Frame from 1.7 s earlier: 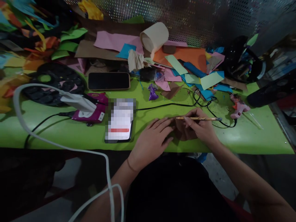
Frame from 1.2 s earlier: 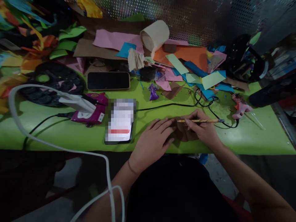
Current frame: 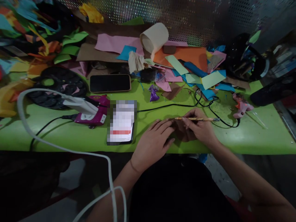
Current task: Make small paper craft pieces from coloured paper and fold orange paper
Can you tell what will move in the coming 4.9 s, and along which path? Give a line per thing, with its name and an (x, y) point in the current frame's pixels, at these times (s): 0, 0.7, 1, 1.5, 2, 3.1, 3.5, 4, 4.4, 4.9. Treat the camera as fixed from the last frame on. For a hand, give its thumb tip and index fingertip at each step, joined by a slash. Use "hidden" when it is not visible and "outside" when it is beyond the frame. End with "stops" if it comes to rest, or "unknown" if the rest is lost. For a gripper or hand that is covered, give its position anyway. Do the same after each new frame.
yellow pencil: (197, 119) (206, 135) (207, 135) (204, 124) (195, 127) (214, 130) (198, 129) (205, 129) (212, 129) (211, 132)
left hand: (173, 139)/(176, 130) (170, 138)/(176, 130) (178, 144)/(183, 134) (185, 148)/(189, 133) (187, 150)/(192, 133) (187, 148)/(191, 134) (187, 149)/(190, 134) (187, 149)/(191, 133) (186, 148)/(189, 134) (189, 155)/(189, 136)
right hand: (183, 118)/(186, 120) (189, 136)/(193, 139) (192, 136)/(195, 137) (190, 123)/(188, 122) (183, 124)/(184, 126) (201, 123)/(202, 124) (187, 127)/(187, 129) (194, 125)/(194, 127) (202, 122)/(203, 125) (198, 126)/(198, 128)

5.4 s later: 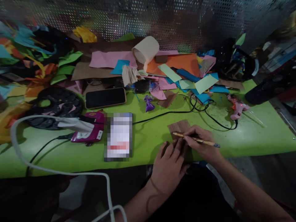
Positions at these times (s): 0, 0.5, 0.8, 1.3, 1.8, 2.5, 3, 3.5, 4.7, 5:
yellow pencil: (196, 139) (214, 138) (208, 142) (197, 143) (219, 140) (200, 144) (212, 143) (210, 151) (201, 151) (219, 147)
left hand: (189, 163)/(187, 144) (189, 162)/(188, 144) (189, 162)/(188, 143) (188, 162)/(187, 145) (188, 161)/(188, 144) (186, 168)/(184, 149) (185, 166)/(184, 148) (185, 166)/(184, 147) (171, 135)/(178, 129) (172, 135)/(178, 129)
right hand: (186, 137)/(186, 139) (203, 131)/(204, 133) (196, 137)/(197, 139) (186, 140)/(187, 142) (206, 134)/(207, 136) (189, 143)/(190, 144) (200, 138)/(201, 141) (199, 146)/(200, 146) (188, 147)/(189, 148) (205, 140)/(206, 143)

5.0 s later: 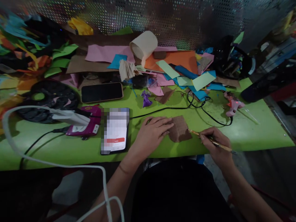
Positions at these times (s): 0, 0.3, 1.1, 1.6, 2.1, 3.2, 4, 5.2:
yellow pencil: (213, 142) (223, 146) (201, 147) (220, 147) (201, 150) (219, 137) (186, 94) hidden
small brown paper piece: (179, 128) (181, 128) (179, 127) (180, 128) (179, 129) (179, 128) (177, 126) (192, 83)
left hand: (168, 131)/(174, 125) (167, 132)/(176, 127) (168, 132)/(178, 126) (167, 131)/(178, 126) (167, 132)/(178, 126) (171, 128)/(172, 113) (174, 126)/(171, 118) (189, 85)/(182, 83)
right hand: (200, 135)/(201, 138) (206, 139)/(207, 139) (190, 142)/(191, 144) (206, 139)/(206, 140) (189, 146)/(190, 148) (206, 131)/(201, 128) (187, 90)/(181, 80) (203, 82)/(201, 79)

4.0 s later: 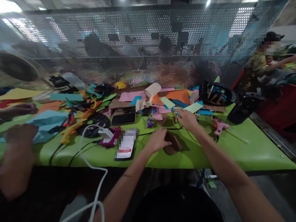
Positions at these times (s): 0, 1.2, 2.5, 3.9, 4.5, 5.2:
small brown paper piece: (172, 143) (175, 111) (172, 114) (174, 112) stops
left hand: (170, 144)/(168, 137) (173, 112)/(171, 111) (172, 116)/(170, 109) (172, 112)/(173, 111) (173, 114)/(172, 114) (174, 114)/(174, 113)
right hand: (178, 115)/(174, 109) (181, 110)/(181, 108) (175, 120)/(173, 119) (175, 116)/(176, 115) (176, 119)/(173, 117) (177, 117)/(173, 117)

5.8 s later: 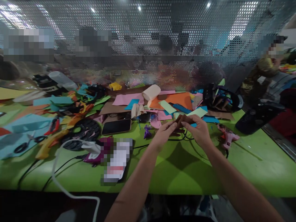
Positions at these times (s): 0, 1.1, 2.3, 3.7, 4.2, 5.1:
left hand: (180, 125)/(182, 121) (183, 128)/(184, 127) (179, 125)/(177, 125) (176, 122)/(174, 131) (178, 122)/(175, 125) (177, 126)/(177, 129)
right hand: (183, 122)/(185, 125) (183, 122)/(185, 119) (187, 118)/(188, 120) (186, 118)/(190, 122) (183, 121)/(184, 122) (186, 120)/(187, 120)

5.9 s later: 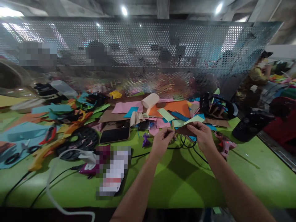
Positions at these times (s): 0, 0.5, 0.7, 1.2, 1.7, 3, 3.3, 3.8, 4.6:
small brown paper piece: (185, 129) (184, 129) (184, 126) (180, 123) (185, 125) (156, 125) stops
left hand: (175, 132)/(174, 135) (175, 133)/(175, 139) (173, 131)/(173, 138) (172, 130)/(172, 138) (166, 126)/(167, 131) (154, 123)/(153, 127) stops
right hand: (186, 126)/(188, 126) (185, 127)/(186, 124) (179, 131)/(180, 127) (187, 125)/(188, 126) (191, 129)/(191, 126) (186, 125)/(183, 125) (194, 122)/(191, 122) (195, 122)/(196, 121) (182, 117)/(183, 115)

